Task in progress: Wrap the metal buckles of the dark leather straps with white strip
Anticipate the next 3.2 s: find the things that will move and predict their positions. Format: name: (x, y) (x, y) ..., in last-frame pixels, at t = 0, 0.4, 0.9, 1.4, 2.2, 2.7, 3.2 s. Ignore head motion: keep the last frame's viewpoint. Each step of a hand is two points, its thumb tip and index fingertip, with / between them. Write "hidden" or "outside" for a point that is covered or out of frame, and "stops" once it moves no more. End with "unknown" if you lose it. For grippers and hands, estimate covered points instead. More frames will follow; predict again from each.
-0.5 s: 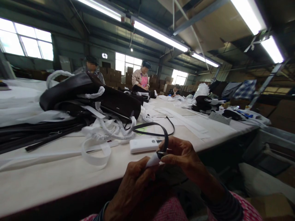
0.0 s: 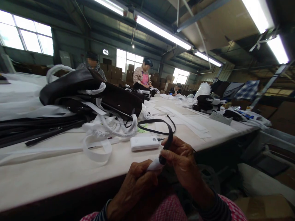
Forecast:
dark leather strap with metal buckle: (170, 138) (170, 143) (166, 143) (162, 139) (166, 147) (167, 148) (160, 140)
white wrapping strip: (155, 165) (152, 170) (153, 173) (152, 166) (158, 167) (158, 172) (150, 166)
left hand: (160, 170)/(156, 184) (157, 175)/(160, 180) (162, 182)/(163, 181) (160, 170)/(158, 176) (161, 171)/(163, 170) (167, 179)/(168, 181) (157, 173)/(158, 168)
right hand: (161, 151)/(163, 145) (164, 165)/(166, 159) (162, 164)/(163, 157) (155, 154)/(157, 151) (166, 162)/(168, 162) (167, 167)/(168, 165) (156, 151)/(158, 156)

